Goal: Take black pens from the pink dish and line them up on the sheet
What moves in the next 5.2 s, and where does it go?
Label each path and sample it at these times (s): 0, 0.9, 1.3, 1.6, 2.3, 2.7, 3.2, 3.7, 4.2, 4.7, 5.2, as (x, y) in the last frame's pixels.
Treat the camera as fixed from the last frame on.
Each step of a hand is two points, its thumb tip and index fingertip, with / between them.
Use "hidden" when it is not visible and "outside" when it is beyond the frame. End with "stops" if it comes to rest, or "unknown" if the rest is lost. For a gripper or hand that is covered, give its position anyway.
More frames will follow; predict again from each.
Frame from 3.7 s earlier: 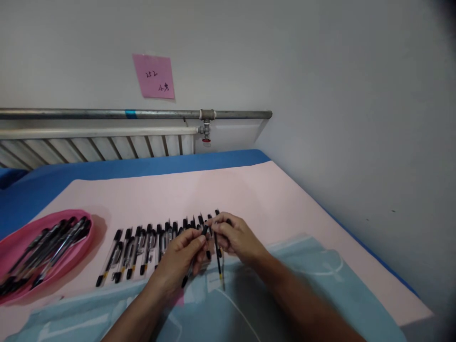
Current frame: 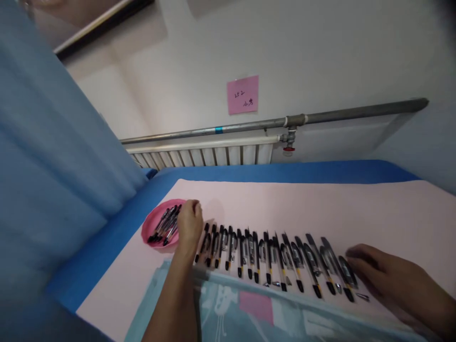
black pen: hidden hidden (320, 267) (320, 272) (308, 269) (309, 272) (308, 272) (309, 275) stops
right hand: (349, 255)/(346, 260) (356, 256)/(350, 261) (338, 251)/(319, 250) (327, 253)/(315, 264) (331, 252)/(331, 259) (322, 258)/(321, 262) (320, 256)/(316, 258) (319, 257)/(319, 261) (320, 255)/(313, 257) (315, 258)/(311, 259) (323, 252)/(320, 257)

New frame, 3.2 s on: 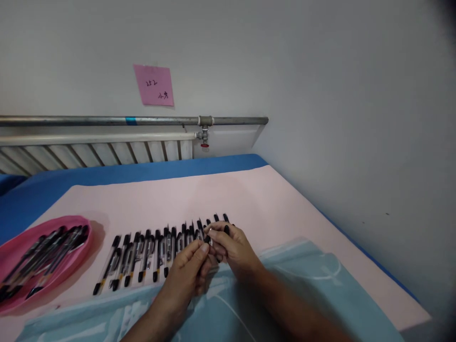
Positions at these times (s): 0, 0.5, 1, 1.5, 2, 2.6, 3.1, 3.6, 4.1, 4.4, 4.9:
black pen: (204, 246) (205, 249) (204, 248) (204, 250) (203, 250) (203, 253) (200, 276) (226, 234) (241, 232) (238, 228) (238, 228)
thin pen refill: hidden hidden hidden hidden hidden (242, 217) (221, 273) (244, 236) (249, 228) (243, 224) (248, 234)
left hand: (210, 242)/(210, 256) (209, 242)/(209, 254) (211, 242)/(209, 257) (210, 242)/(209, 256) (212, 242)/(211, 257) (211, 245)/(210, 259) (212, 248)/(212, 262) (204, 240)/(208, 238) (202, 236)/(207, 240) (202, 237)/(208, 242) (206, 239)/(211, 248)
right hand: (209, 230)/(208, 233) (208, 231)/(210, 234) (209, 230)/(207, 233) (206, 233)/(206, 235) (212, 226)/(211, 231) (254, 198)/(255, 203) (206, 234)/(207, 238) (235, 210)/(239, 214) (237, 208)/(239, 212) (235, 205)/(235, 210) (239, 213)/(238, 218)

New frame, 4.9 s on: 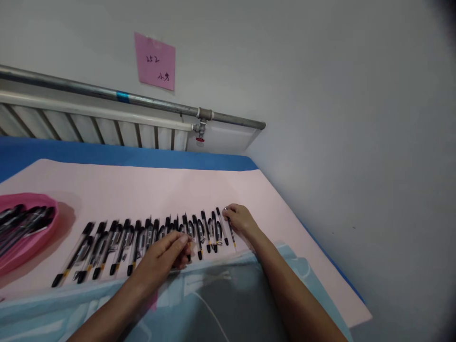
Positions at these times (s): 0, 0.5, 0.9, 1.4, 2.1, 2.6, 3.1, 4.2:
thin pen refill: (232, 233) (230, 229) (229, 224) (225, 222) (221, 221) (221, 221) (218, 220) (225, 224)
left hand: (191, 235)/(195, 244) (192, 237)/(196, 248) (194, 238)/(196, 252) (193, 241)/(195, 258) (192, 241)/(194, 257) (192, 240)/(196, 253) (191, 241)/(191, 255) (189, 240)/(192, 251)
right hand: (226, 211)/(224, 216) (222, 208)/(222, 210) (222, 202)/(221, 205) (221, 198)/(220, 200) (227, 200)/(225, 202) (239, 240)/(232, 238) (227, 228)/(226, 232) (223, 204)/(221, 207)

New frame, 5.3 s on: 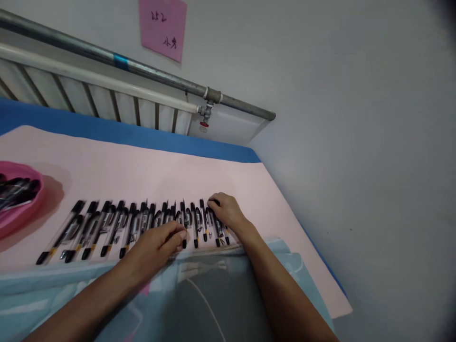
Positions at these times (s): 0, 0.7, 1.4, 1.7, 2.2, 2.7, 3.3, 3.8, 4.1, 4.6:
right hand: (210, 201)/(207, 203) (201, 201)/(197, 202) (230, 234)/(225, 237) (229, 240)/(225, 242) (234, 230)/(232, 234) (231, 231)/(227, 231) (231, 235)/(227, 235) (231, 238)/(229, 234) (229, 239)/(229, 232) (227, 238)/(229, 230)

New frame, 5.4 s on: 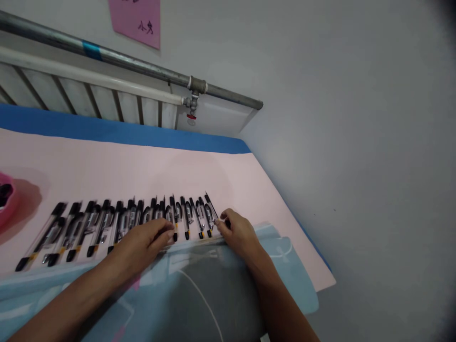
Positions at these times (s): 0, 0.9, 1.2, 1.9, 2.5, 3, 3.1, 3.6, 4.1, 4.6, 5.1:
black pen: hidden hidden hidden (171, 207) (185, 210) (174, 204) (173, 203) (172, 202) (174, 204) (182, 224) (185, 223)
black pen cap: hidden hidden hidden hidden hidden (218, 203) (231, 204) (218, 203) (214, 204) (217, 197) (208, 210)

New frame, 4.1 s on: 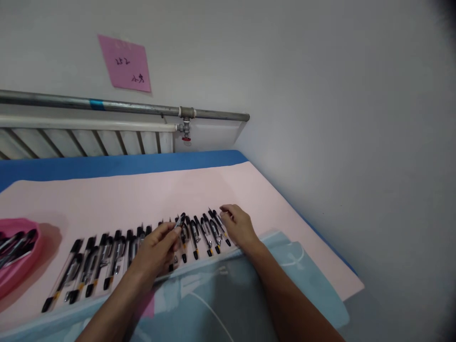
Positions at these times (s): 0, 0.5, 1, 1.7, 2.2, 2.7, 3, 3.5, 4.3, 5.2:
black pen: (178, 225) (188, 243) (190, 243) (187, 250) (189, 247) (190, 247) (190, 247) (190, 247) (190, 247) (179, 259)
black pen cap: (218, 219) (218, 211) (211, 226) (213, 224) (212, 227) (213, 228) (214, 229) (216, 228) (217, 225) (208, 235)
left hand: (185, 226)/(181, 232) (198, 239)/(198, 247) (198, 241)/(197, 247) (198, 237)/(196, 253) (199, 238)/(194, 253) (201, 239)/(196, 254) (199, 237)/(195, 252) (200, 238)/(195, 253) (198, 237)/(193, 253) (190, 231)/(189, 231)
right hand: (222, 214)/(216, 211) (219, 207)/(214, 209) (196, 226)/(199, 231) (199, 225)/(198, 225) (197, 226)/(198, 228) (195, 229)/(197, 231) (197, 227)/(197, 228) (197, 226)/(195, 228) (204, 224)/(204, 223) (192, 237)/(193, 240)

